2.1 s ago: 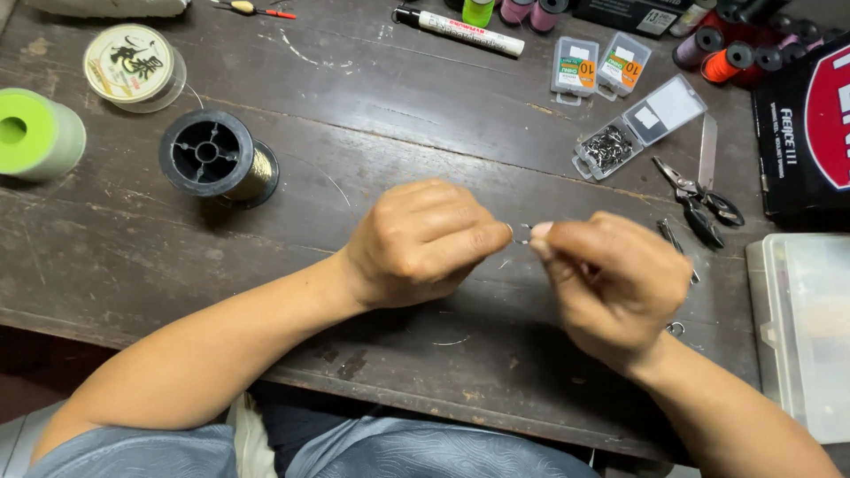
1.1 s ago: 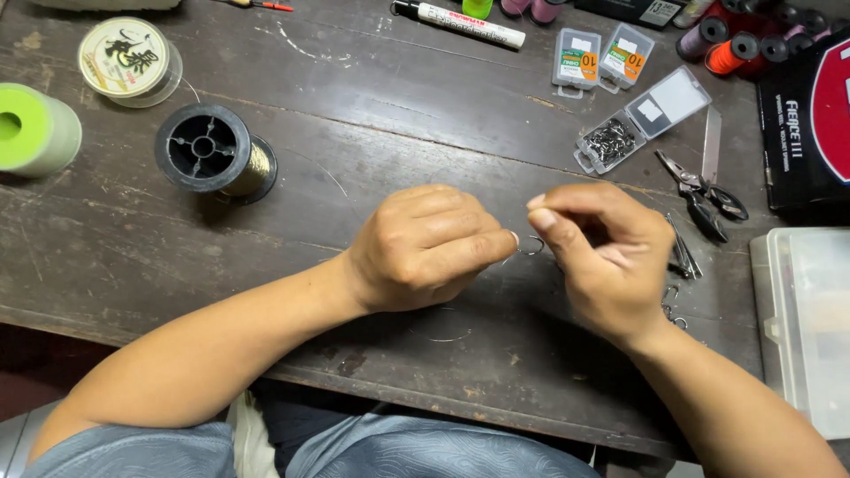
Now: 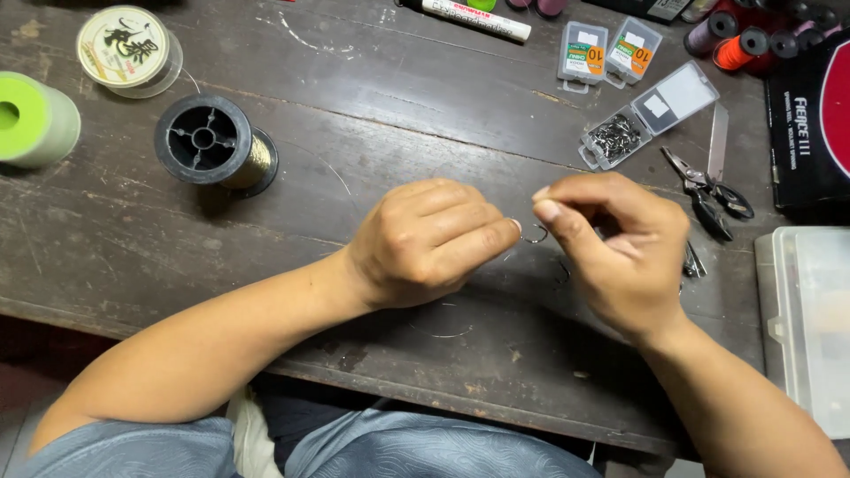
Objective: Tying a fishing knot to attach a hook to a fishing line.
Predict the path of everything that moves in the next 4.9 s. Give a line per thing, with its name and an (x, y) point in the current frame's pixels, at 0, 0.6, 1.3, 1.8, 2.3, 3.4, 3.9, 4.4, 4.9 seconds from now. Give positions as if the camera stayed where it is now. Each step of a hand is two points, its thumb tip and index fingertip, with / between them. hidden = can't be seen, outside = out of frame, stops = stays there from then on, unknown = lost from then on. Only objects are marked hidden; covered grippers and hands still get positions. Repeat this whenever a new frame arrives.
metal fishing hook: (538, 235) (523, 211) (526, 205) (535, 227) (525, 208) (532, 233) (530, 219) (526, 206) (520, 200)
thin clear fishing line: (522, 235) (510, 228) (497, 225) (523, 231) (506, 226) (524, 228) (516, 219) (513, 210) (512, 206)
left hand: (500, 224)/(511, 229) (505, 208)/(496, 215) (497, 206)/(498, 207) (493, 217)/(510, 224) (495, 210)/(496, 213) (494, 222)/(511, 229) (505, 215)/(508, 220) (501, 207)/(501, 212) (497, 201)/(496, 207)
right hand: (544, 203)/(545, 203) (516, 234)/(517, 236) (496, 238)/(497, 240) (523, 205)/(521, 209) (512, 231)/(516, 228) (527, 203)/(527, 204) (507, 213)/(508, 219) (546, 178)/(537, 176) (542, 197)/(540, 198)

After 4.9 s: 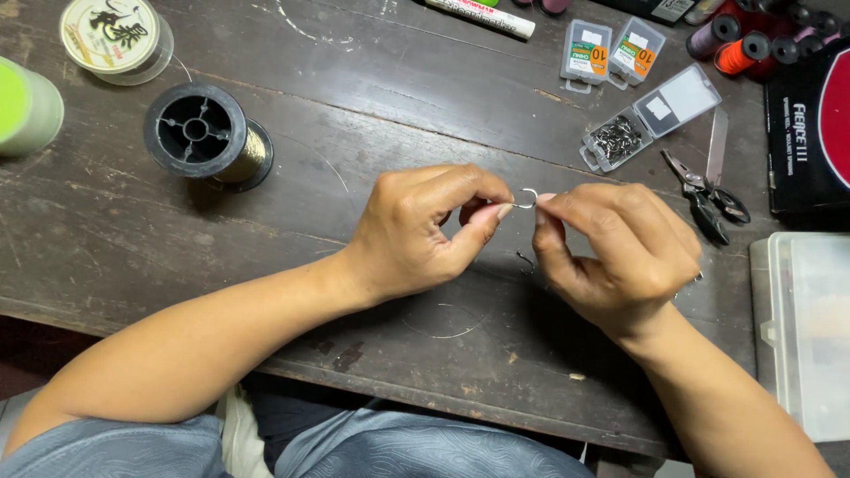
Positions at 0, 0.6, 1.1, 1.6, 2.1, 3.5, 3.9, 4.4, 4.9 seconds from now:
metal fishing hook: (527, 200) (527, 198) (523, 194) (524, 195) (530, 198) (535, 215) (534, 220) (541, 211) (542, 217)
thin clear fishing line: (518, 207) (540, 198) (512, 202) (548, 196) (561, 197) (521, 222) (520, 225) (520, 215) (522, 226)
left hand: (503, 201)/(502, 208) (500, 202)/(501, 206) (496, 199)/(502, 201) (498, 198)/(499, 202) (500, 200)/(501, 205) (513, 226)/(520, 218) (513, 228)/(515, 223) (515, 217)/(510, 209) (518, 225)/(512, 222)
right hand: (548, 199)/(547, 199) (617, 180)/(617, 172) (541, 210)/(544, 185) (604, 170)/(600, 178) (698, 166)/(686, 182) (542, 216)/(547, 220) (539, 222)/(544, 228) (544, 218)/(552, 221) (530, 227)/(530, 233)

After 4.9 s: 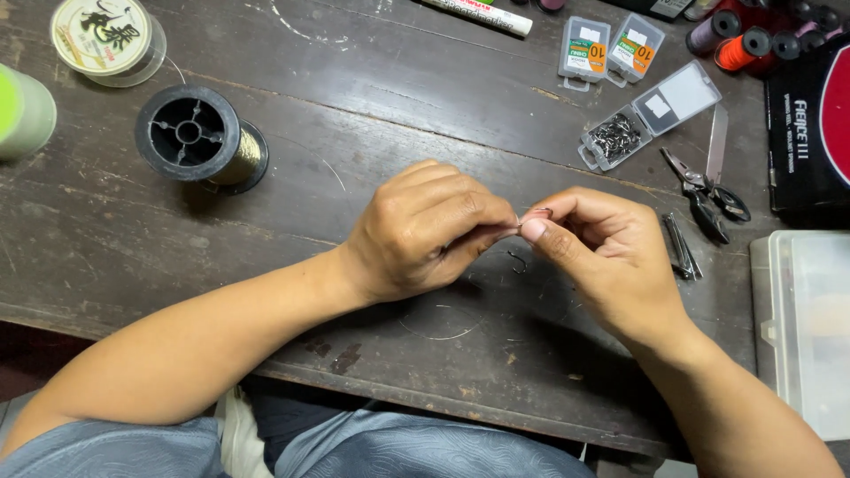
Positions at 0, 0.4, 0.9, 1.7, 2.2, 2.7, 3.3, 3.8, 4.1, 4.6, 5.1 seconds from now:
metal fishing hook: (537, 216) (537, 226) (534, 234) (528, 210) (521, 219) (512, 230) (515, 219) (522, 213) (526, 223) (498, 220) (497, 193)
thin clear fishing line: (517, 226) (517, 233) (517, 239) (510, 204) (502, 214) (492, 223) (493, 210) (504, 201) (515, 217) (507, 210) (508, 206)
left hand: (511, 225)/(506, 222) (508, 231)/(509, 227) (504, 236)/(512, 231) (497, 197)/(495, 200) (502, 193)/(435, 220) (486, 198)/(424, 220) (492, 181)/(424, 199) (488, 168)/(501, 160) (504, 197)/(510, 203) (487, 228)/(499, 206) (478, 196)/(492, 181)
right hand: (525, 227)/(525, 232) (523, 237)/(525, 239) (523, 245)/(529, 239) (538, 208)/(543, 215) (533, 214)/(542, 227) (531, 227)/(540, 243) (532, 218)/(538, 230) (527, 208)/(540, 217) (526, 227)/(533, 223) (540, 211)/(530, 202) (533, 201)/(533, 200)

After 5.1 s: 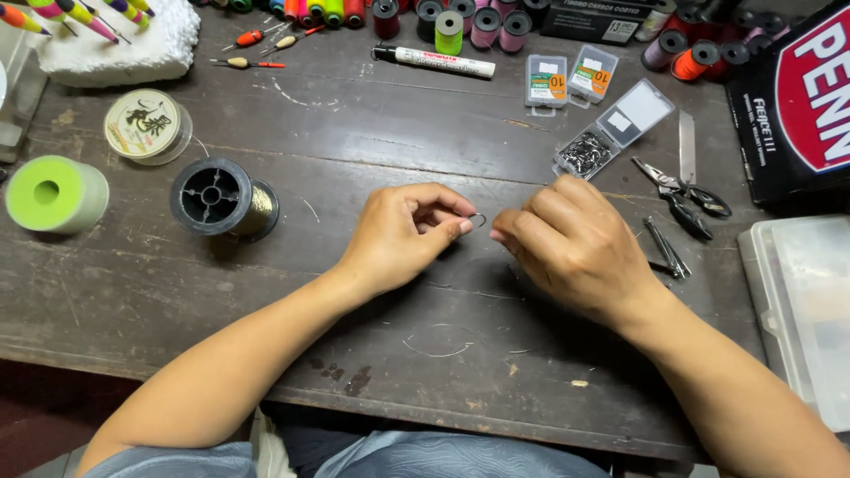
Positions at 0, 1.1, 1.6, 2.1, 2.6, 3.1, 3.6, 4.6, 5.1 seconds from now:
metal fishing hook: (478, 220) (464, 223) (464, 230) (468, 222) (467, 220) (459, 215) (469, 219) (477, 227) (481, 234)
metal nail clipper: (665, 250) (665, 250) (665, 250) (665, 250) (665, 250) (665, 250) (663, 254) (566, 254) (535, 244)
thin clear fishing line: (486, 231) (482, 228) (484, 231) (484, 224) (483, 225) (488, 217) (473, 292) (453, 289) (458, 277)
left hand: (462, 225)/(472, 210) (468, 215)/(474, 213) (473, 223)/(479, 220) (467, 212)/(475, 208) (463, 207)/(472, 209) (458, 200)/(466, 201) (461, 210)/(467, 212) (471, 219)/(477, 220) (476, 225)/(484, 225)
right hand: (501, 225)/(505, 224) (504, 218)/(500, 223) (501, 219)/(492, 224) (500, 217)/(499, 221) (506, 213)/(495, 219) (511, 208)/(509, 205) (663, 232)/(657, 224) (589, 267)/(582, 252) (528, 274)/(551, 216)

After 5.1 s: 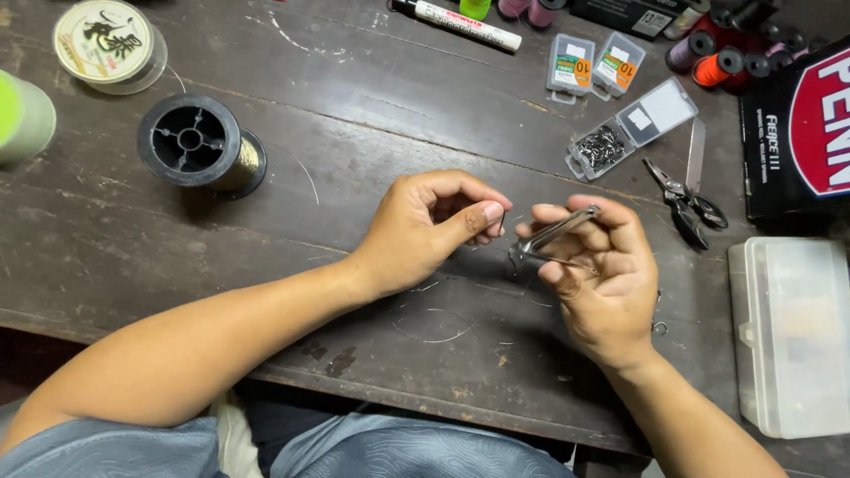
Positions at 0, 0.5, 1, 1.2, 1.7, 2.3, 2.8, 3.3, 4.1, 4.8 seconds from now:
metal fishing hook: (502, 220) (506, 229) (511, 232) (511, 232) (511, 236) (516, 245) (474, 169) (480, 168) (494, 251) hidden
metal nail clipper: (552, 236) (566, 230) (562, 235) (563, 236) (561, 243) (560, 252) (639, 241) (667, 270) (627, 341) (627, 341)
thin clear fishing line: (471, 263) (477, 266) (475, 271) (474, 271) (471, 277) (462, 285) (482, 212) (483, 220) (503, 266) (539, 212)
dark metal fishing hook: (513, 264) (513, 264) (513, 264) (513, 264) (513, 264) (513, 264) (513, 264) (513, 264) (513, 264) (577, 216)
left hand: (499, 210)/(505, 211) (504, 218)/(511, 220) (506, 222)/(514, 223) (506, 224)/(513, 223) (508, 228)/(514, 228) (510, 235)/(519, 237) (467, 152)/(479, 151) (473, 156)/(488, 152) (501, 235)/(516, 239) (431, 192)/(426, 189)
right hand: (547, 268)/(575, 210) (556, 262)/(615, 211) (551, 269)/(613, 221) (549, 271)/(614, 223) (545, 273)/(612, 234) (547, 269)/(622, 244) (622, 262)/(635, 196) (657, 296)/(664, 237) (539, 254)/(520, 282) (714, 194)/(685, 212)

